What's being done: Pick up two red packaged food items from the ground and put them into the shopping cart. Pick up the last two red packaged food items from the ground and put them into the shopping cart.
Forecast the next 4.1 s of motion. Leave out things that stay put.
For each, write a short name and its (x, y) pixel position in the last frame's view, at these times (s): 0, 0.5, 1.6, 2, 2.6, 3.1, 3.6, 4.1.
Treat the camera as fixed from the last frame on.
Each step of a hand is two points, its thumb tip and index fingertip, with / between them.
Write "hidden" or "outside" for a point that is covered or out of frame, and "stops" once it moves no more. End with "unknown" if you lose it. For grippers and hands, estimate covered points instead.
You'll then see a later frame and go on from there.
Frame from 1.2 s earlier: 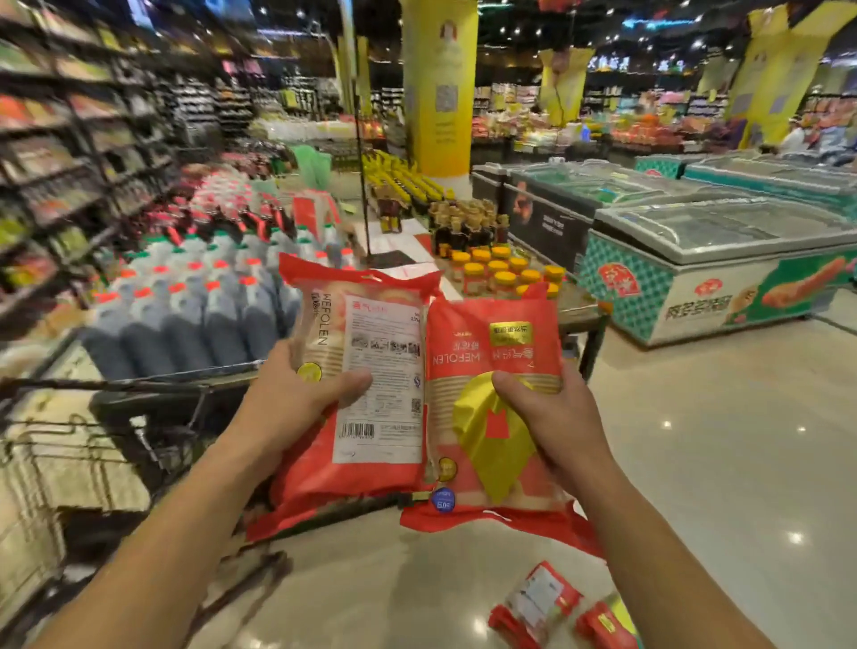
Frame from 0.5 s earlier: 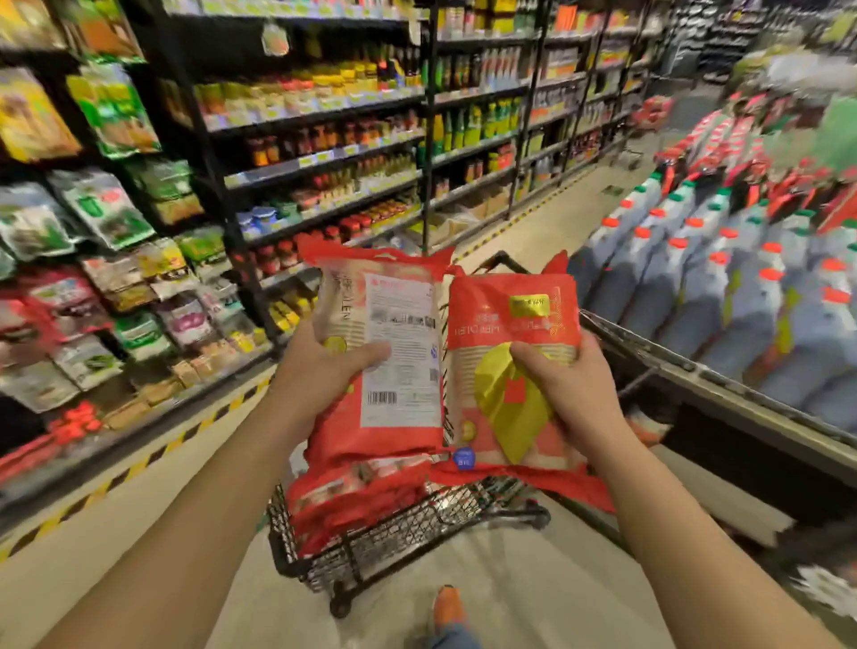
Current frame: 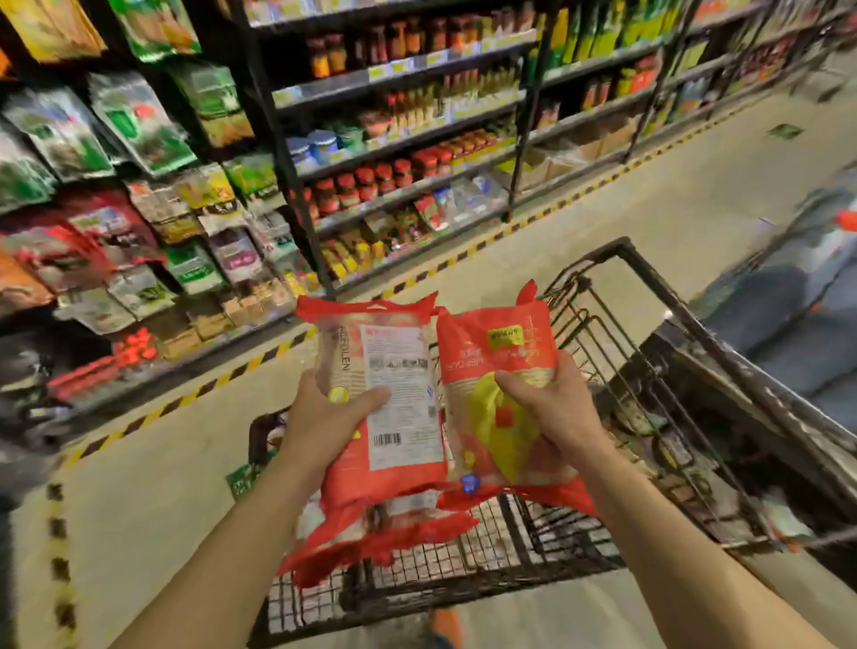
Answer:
red package with white label: (378, 415) (405, 449) (412, 458) (412, 459) (427, 457) (427, 457) (427, 457) hidden
red package with gold emblem: (506, 401) (500, 423) (480, 463) (483, 464) (489, 475) (489, 475) (489, 475) hidden
left hand: (390, 393)/(349, 379) (415, 434)/(379, 412) (413, 440)/(377, 415) (412, 441)/(373, 413) (410, 414)/(377, 377) (440, 371)/(411, 286) unknown
right hand: (494, 379)/(528, 356) (493, 408)/(519, 394) (471, 453)/(495, 441) (472, 454)/(503, 437) (493, 408)/(521, 378) (551, 422)/(632, 359) unknown

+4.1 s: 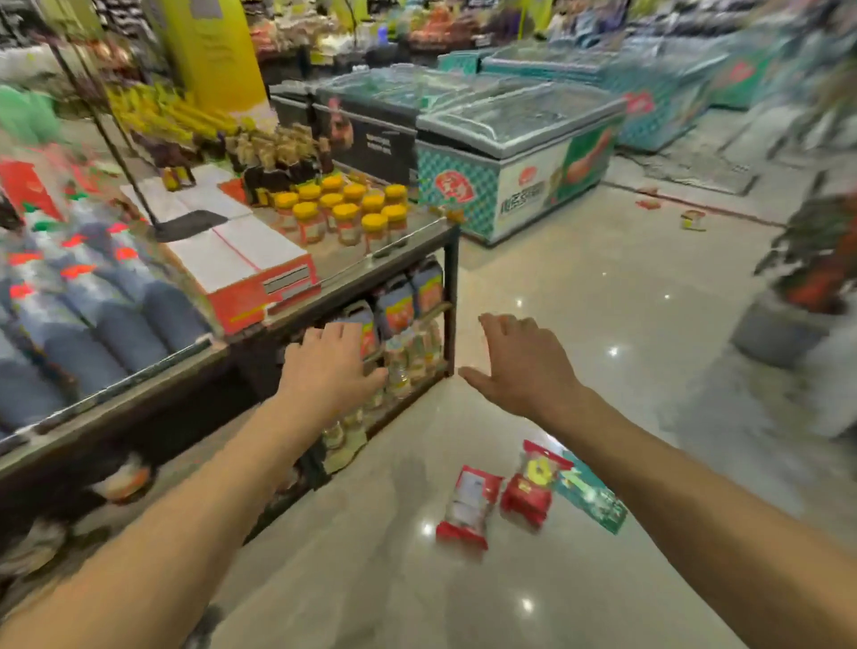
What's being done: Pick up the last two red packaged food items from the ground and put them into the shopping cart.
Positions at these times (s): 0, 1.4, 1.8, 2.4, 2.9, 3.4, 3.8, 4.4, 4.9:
red package with white label: (470, 506) (470, 506) (470, 506) (469, 514) (481, 465) (495, 384) (462, 308) outside hidden
red package with gold emblem: (536, 483) (536, 483) (536, 483) (533, 480) (536, 468) (569, 377) (573, 279) (99, 403) outside
left hand: (392, 366)/(358, 330) (501, 476)/(490, 462) (480, 483)/(467, 462) (473, 498)/(470, 498) (485, 455)/(484, 456) (503, 357)/(499, 355) (471, 268)/(456, 270) outside unknown
right hand: (456, 363)/(483, 317) (526, 475)/(546, 470) (530, 477)/(554, 473) (526, 471)/(549, 489) (532, 469)/(550, 467) (568, 373)/(589, 368) (571, 275)/(595, 258) (84, 407)/(121, 350) outside

